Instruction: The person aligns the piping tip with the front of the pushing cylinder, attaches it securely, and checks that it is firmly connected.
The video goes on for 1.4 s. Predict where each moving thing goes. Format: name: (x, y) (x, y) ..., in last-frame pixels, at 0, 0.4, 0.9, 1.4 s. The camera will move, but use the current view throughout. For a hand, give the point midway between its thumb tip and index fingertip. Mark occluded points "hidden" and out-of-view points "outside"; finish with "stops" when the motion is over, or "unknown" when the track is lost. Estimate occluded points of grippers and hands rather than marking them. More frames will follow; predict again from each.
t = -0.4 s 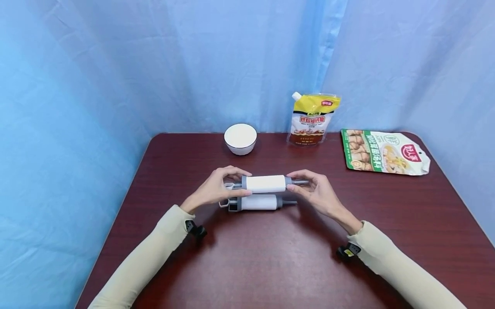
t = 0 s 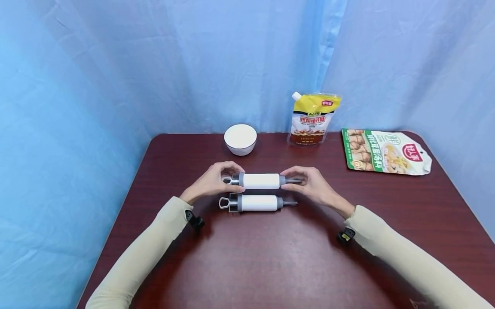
white and gray icing syringe: (261, 181) (260, 175) (258, 170) (257, 170)
left hand: (248, 181) (247, 176) (245, 171) (245, 170)
right hand: (285, 180) (281, 175) (278, 169) (277, 170)

